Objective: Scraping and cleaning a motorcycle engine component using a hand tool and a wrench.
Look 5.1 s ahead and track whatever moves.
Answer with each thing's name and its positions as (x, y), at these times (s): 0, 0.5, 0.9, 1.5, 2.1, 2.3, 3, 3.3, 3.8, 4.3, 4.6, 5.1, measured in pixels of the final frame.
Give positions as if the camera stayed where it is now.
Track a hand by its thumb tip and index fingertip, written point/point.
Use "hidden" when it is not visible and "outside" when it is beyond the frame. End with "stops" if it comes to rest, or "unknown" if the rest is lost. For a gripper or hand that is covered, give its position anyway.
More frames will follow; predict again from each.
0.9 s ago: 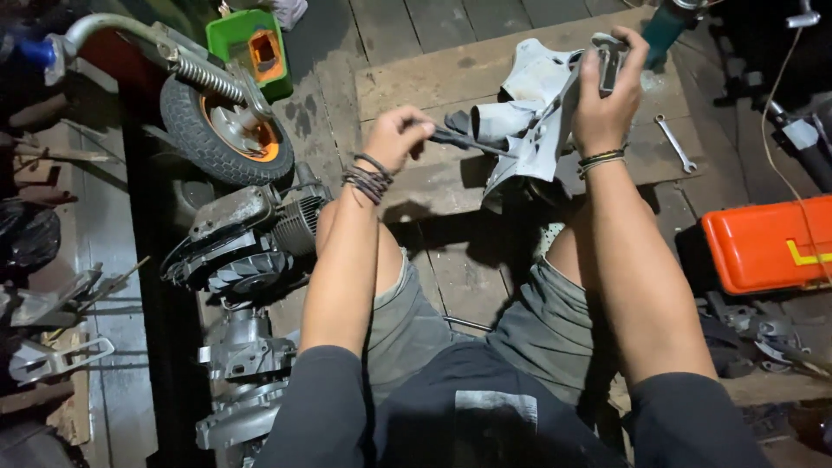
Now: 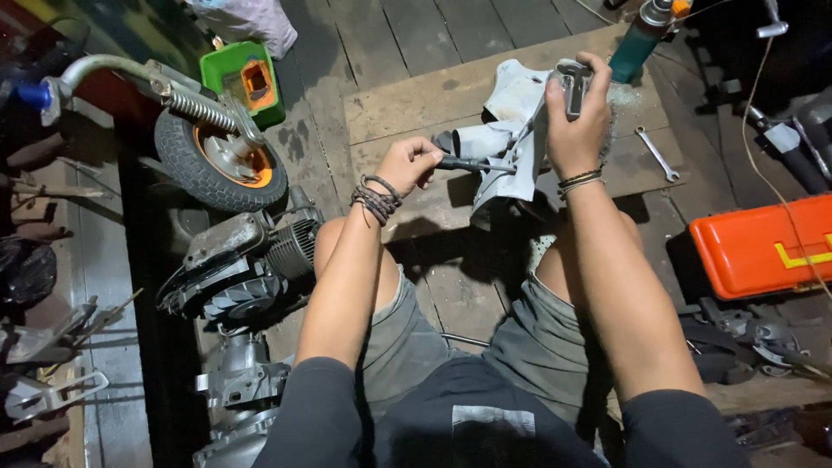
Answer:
white metal scooter housing: (523, 143) (515, 142) (510, 147) stops
dark metal socket wrench tool: (465, 164) (473, 176) (474, 180) (468, 176) stops
left hand: (436, 157)/(436, 162) (460, 158)/(447, 183) (464, 172)/(457, 183) (468, 180)/(457, 163) (466, 174)/(456, 183) (464, 171)/(454, 179) (454, 152)/(447, 169) (455, 167)/(447, 160) (454, 158)/(446, 185) (451, 175)/(450, 158) (456, 182)/(454, 159) (453, 156)/(446, 184)
right hand: (554, 84)/(579, 55) (529, 96)/(560, 56) (518, 97)/(554, 59) (511, 100)/(550, 60) (503, 110)/(548, 56) (504, 120)/(551, 58) (504, 123)/(549, 60) (505, 125)/(546, 59) (511, 124)/(551, 58) (507, 129)/(546, 64) (498, 127)/(544, 58) (507, 127)/(549, 61)

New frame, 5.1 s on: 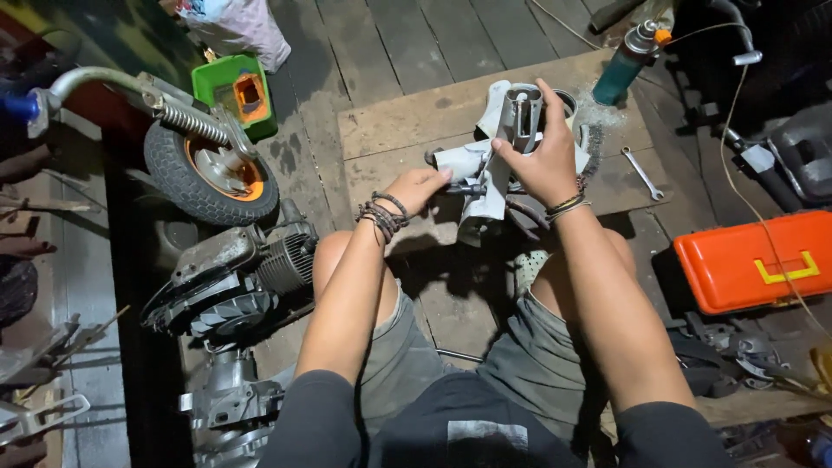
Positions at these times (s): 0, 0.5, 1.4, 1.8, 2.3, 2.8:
left hand: (447, 171)/(440, 198) (449, 194)/(448, 162) (454, 179)/(440, 190) (449, 180)/(440, 173) (451, 181)/(439, 180) (446, 166)/(422, 203)

